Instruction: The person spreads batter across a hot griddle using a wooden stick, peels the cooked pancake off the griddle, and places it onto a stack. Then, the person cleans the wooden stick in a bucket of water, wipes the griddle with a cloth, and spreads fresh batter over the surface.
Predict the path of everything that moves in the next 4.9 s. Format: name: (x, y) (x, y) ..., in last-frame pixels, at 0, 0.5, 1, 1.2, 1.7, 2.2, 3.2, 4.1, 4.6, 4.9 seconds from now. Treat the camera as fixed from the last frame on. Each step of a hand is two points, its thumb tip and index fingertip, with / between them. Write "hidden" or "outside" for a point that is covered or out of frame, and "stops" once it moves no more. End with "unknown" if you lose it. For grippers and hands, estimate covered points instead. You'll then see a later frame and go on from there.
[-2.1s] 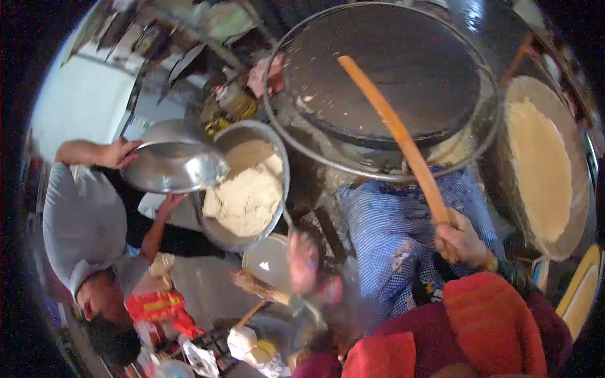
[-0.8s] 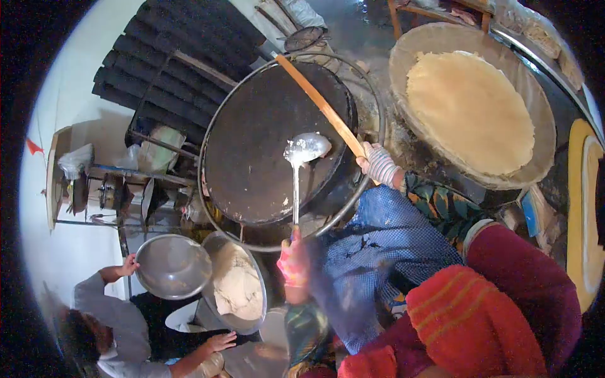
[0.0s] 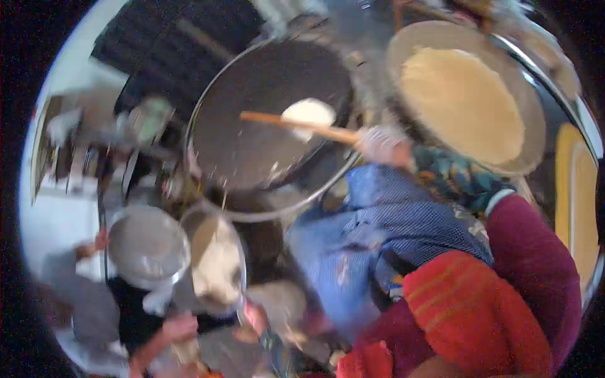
long curved wooden stick: (304, 127) (305, 134) (295, 127) (307, 108) (313, 102) (308, 131) (327, 93) (330, 89) (324, 98) (333, 89)
metal ladle with blue handle: (240, 291) (223, 298) (188, 312) stops
round rotating griddle with metal ring: (271, 115) (271, 115) (259, 121) (254, 126) (262, 121) (269, 118) (269, 114) (278, 113) (270, 126) (275, 119)
left hand: (255, 299)/(248, 294) (263, 242)/(251, 236) (338, 198)/(322, 185) (337, 197)/(322, 186) (342, 192)/(320, 184) (329, 199)/(314, 186) (313, 203)/(298, 196) (333, 193)/(313, 183) (316, 200)/(304, 193) (311, 206)/(306, 204)
right hand: (358, 145)/(365, 145) (363, 153)/(367, 153) (361, 142)/(368, 137) (363, 124)/(369, 121) (373, 116)/(379, 113) (378, 135)/(381, 133) (382, 107)/(388, 105) (390, 101)/(397, 101) (391, 103)/(395, 99) (395, 103)/(399, 99)

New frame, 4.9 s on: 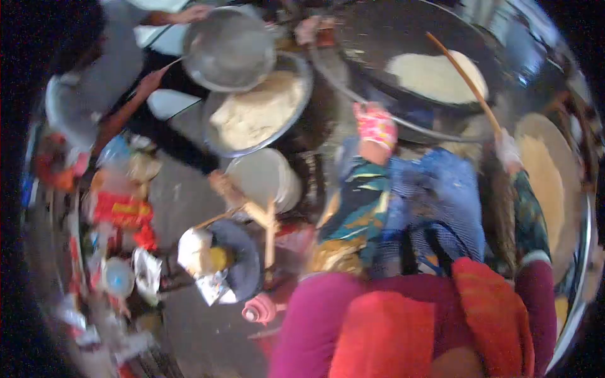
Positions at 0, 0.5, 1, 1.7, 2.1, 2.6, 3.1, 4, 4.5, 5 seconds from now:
long curved wooden stick: (469, 80) (458, 76) (477, 85) (469, 80) (479, 82) (474, 86) (483, 85) (487, 92) (498, 97) (491, 95)
round rotating griddle with metal ring: (416, 52) (422, 56) (426, 57) (416, 65) (426, 59) (427, 52) (442, 60) (448, 62) (456, 66) (451, 62)
left hand: (385, 121)/(381, 118) (391, 123)/(386, 110) (425, 143)/(423, 126) (421, 140)/(416, 126) (404, 129)/(398, 121) (422, 146)/(416, 127) (415, 146)/(410, 124) (437, 155)/(432, 131) (432, 148)/(426, 130) (453, 163)/(450, 137)
right hand: (498, 133)/(500, 134) (490, 131)/(494, 134) (500, 131)/(502, 134) (501, 123)/(503, 122) (504, 128)/(504, 129) (502, 139)/(504, 142) (505, 134)/(505, 137) (511, 143)/(513, 146) stops

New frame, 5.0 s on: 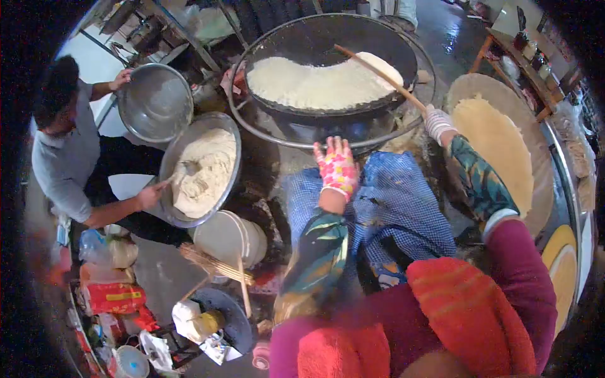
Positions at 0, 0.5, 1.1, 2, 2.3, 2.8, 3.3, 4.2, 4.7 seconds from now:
long curved wooden stick: (384, 77) (374, 77) (370, 80) (392, 79) (387, 80) (397, 76) (376, 91) (393, 82) (406, 74)
round rotating griddle with metal ring: (331, 64) (332, 66) (335, 66) (350, 68) (350, 68) (350, 68) (353, 62) (358, 66) (350, 77)
left hand: (356, 164)/(343, 140) (337, 157)/(331, 142) (326, 158)/(314, 141) (529, 263)/(544, 227) (531, 261)/(545, 225) (467, 161)/(467, 127) (378, 156)/(371, 145) (359, 154)/(348, 140) (384, 149)/(374, 138)
right hand: (425, 112)/(429, 114) (422, 114)/(427, 114) (422, 117)/(427, 117) (427, 117)/(432, 119) (428, 118)/(433, 119) (435, 110)/(436, 116) (423, 125)/(427, 125) (436, 115)/(439, 117) (443, 108)/(446, 106)

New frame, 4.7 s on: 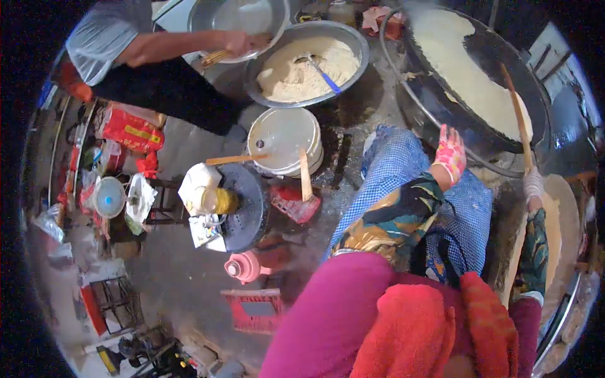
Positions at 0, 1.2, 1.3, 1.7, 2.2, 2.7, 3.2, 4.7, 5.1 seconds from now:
long curved wooden stick: (519, 117) (531, 133) (516, 129) (534, 136) (524, 145) (538, 144) (530, 154) (541, 156) (544, 149)
round rotating griddle with metal ring: (473, 77) (495, 86) (496, 86) (501, 85) (496, 96) (503, 92) (502, 89) (512, 96) (509, 93)
left hand: (460, 154)/(458, 139) (470, 163)/(471, 146) (468, 161)/(469, 144) (462, 154)/(462, 138) (453, 145)/(455, 130) (472, 169)/(477, 149) (461, 159)/(464, 137) (458, 151)/(460, 134) (447, 135)/(447, 118)
right hand: (526, 171)/(529, 172) (534, 183)/(536, 187) (528, 188)/(530, 192) (535, 187)/(536, 192) (531, 192)/(533, 194) (537, 190)/(538, 194) (531, 199)/(533, 201) (539, 201)/(536, 204) (539, 198)/(537, 202)

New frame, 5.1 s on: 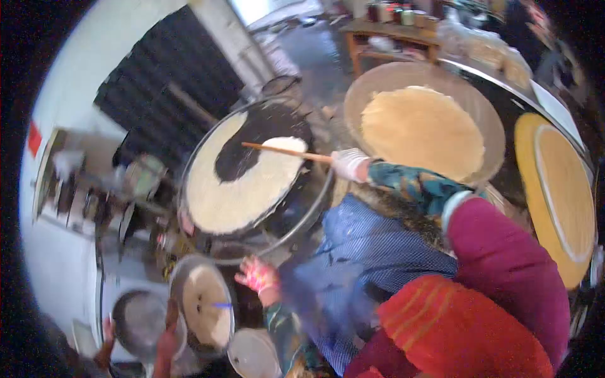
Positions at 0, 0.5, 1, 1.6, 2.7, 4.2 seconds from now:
long curved wooden stick: (289, 152) (306, 164) (299, 146) (289, 152) (298, 157) (282, 173)
round rotating griddle with metal ring: (248, 168) (246, 175) (242, 178) (240, 182) (240, 182) (247, 173)
left hand: (267, 264)/(255, 257) (305, 243)/(288, 232) (288, 250)/(275, 241) (273, 257)/(260, 252) (279, 251)/(268, 244) (298, 238)/(278, 230)
right hand: (337, 163)/(342, 163) (351, 170)/(358, 168) (347, 152)/(351, 150) (344, 159)/(348, 155) (345, 162)/(349, 157) (336, 168)/(340, 162)

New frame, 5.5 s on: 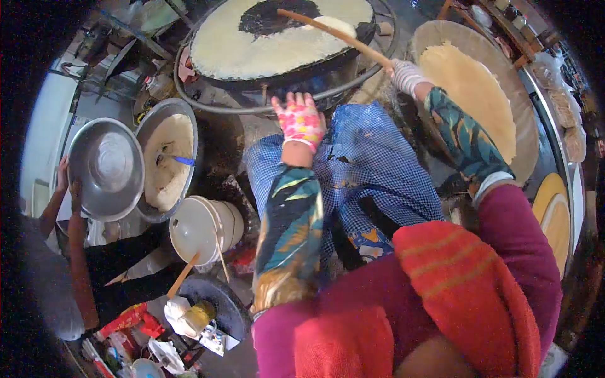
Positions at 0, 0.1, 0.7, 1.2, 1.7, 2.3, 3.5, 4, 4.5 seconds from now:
long curved wooden stick: (338, 34) (342, 31) (341, 58) (328, 39) (332, 31) (358, 37) (334, 20) (332, 18) (347, 18)
round rotating griddle with metal ring: (282, 30) (283, 32) (287, 28) (293, 19) (280, 25) (282, 37) (287, 11) (282, 12) (290, 7)
left hand: (318, 115)/(306, 94) (313, 119)/(300, 99) (269, 124)/(257, 106) (299, 122)/(289, 103) (311, 121)/(297, 101) (278, 114)/(265, 101) (302, 117)/(285, 98) (255, 113)/(246, 101) (324, 108)/(308, 92)
right hand: (387, 69)/(392, 68) (386, 65)/(391, 64) (413, 97)/(420, 98) (389, 68)/(396, 68) (398, 59)/(403, 57) (415, 64)/(420, 63) (388, 50)/(395, 51) (391, 47)/(396, 48) (398, 50)/(403, 52)

